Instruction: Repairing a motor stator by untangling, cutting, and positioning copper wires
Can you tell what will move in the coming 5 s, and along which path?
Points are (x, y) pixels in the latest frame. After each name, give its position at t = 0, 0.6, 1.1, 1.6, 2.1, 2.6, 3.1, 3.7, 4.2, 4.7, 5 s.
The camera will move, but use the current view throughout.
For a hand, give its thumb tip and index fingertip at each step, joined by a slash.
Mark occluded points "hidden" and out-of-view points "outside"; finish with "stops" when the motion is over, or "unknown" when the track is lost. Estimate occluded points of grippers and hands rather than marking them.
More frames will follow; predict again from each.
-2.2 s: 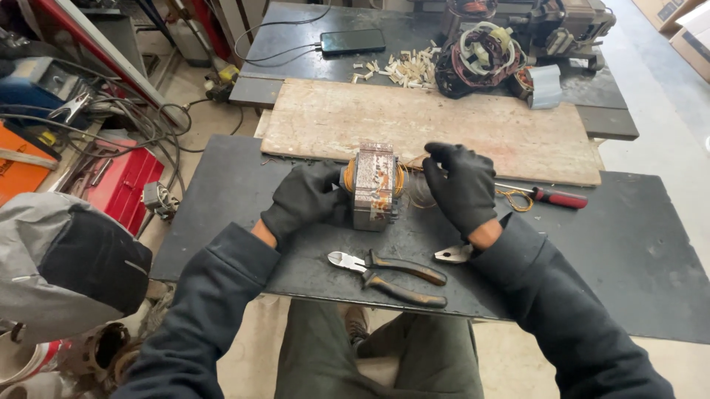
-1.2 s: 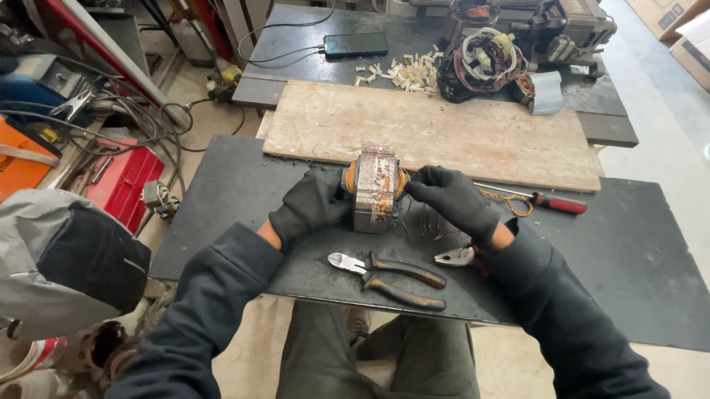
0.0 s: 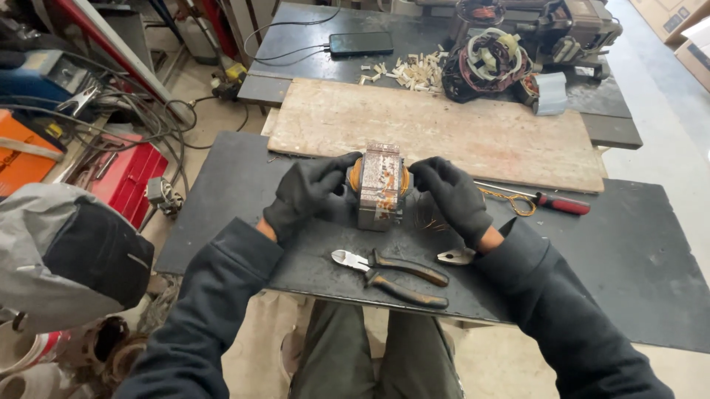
left hand: (339, 175)/(354, 159) (347, 179)/(353, 167) (348, 191)/(361, 170) (343, 179)/(354, 166) (352, 198)/(358, 180) (348, 194)/(351, 190) (339, 160)/(344, 159) (343, 189)/(352, 180) (336, 182)/(348, 196) (360, 195)/(359, 188) (355, 179)/(346, 191)
right hand: (412, 168)/(409, 172) (414, 176)/(411, 187) (417, 172)/(413, 184) (404, 181)/(402, 178) (395, 181)/(398, 171) (406, 183)/(408, 179) (402, 184)/(403, 176) (416, 164)/(410, 169) (410, 171)/(406, 176) (407, 179)/(405, 174) (408, 179)/(407, 170)

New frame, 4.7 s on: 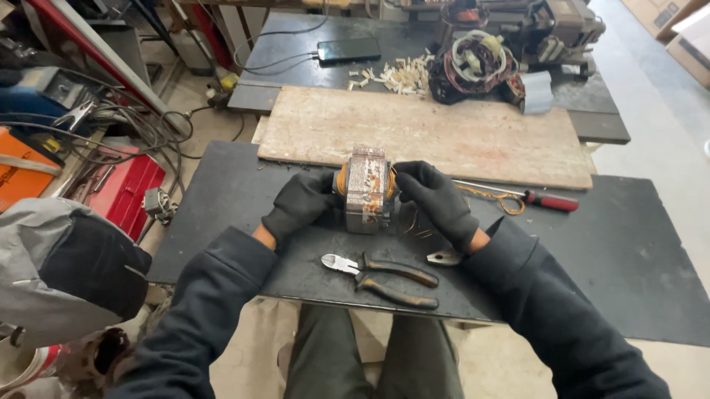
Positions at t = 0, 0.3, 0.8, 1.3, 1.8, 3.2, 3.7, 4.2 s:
left hand: (350, 197)/(349, 190) (344, 181)/(336, 193) (328, 165)/(339, 154) (346, 198)/(348, 190) (335, 191)/(342, 186) (330, 188)/(331, 196) (342, 206)/(344, 200) (341, 186)/(340, 172)
right hand: (395, 178)/(394, 174) (397, 179)/(396, 170) (386, 198)/(386, 188) (399, 173)/(395, 175) (398, 181)/(395, 166) (408, 167)/(404, 178) (397, 176)/(396, 182) (409, 184)/(406, 164)

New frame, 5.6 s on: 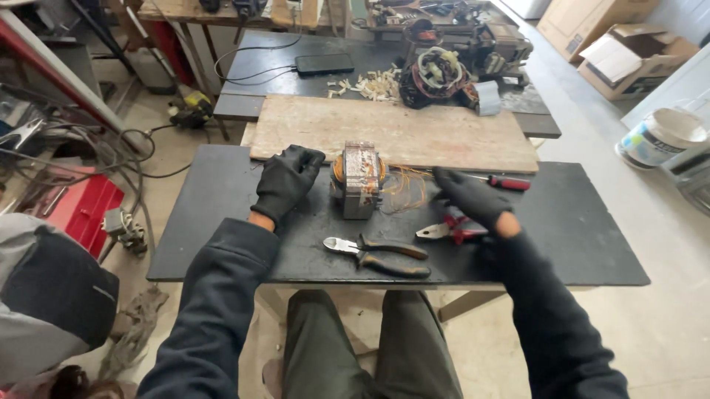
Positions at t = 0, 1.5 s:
loose loops of thin copper wire: (406, 190) (689, 278)
left hand: (319, 158)/(314, 159) (295, 167)/(287, 165)
right hand: (435, 173)/(438, 180) outside

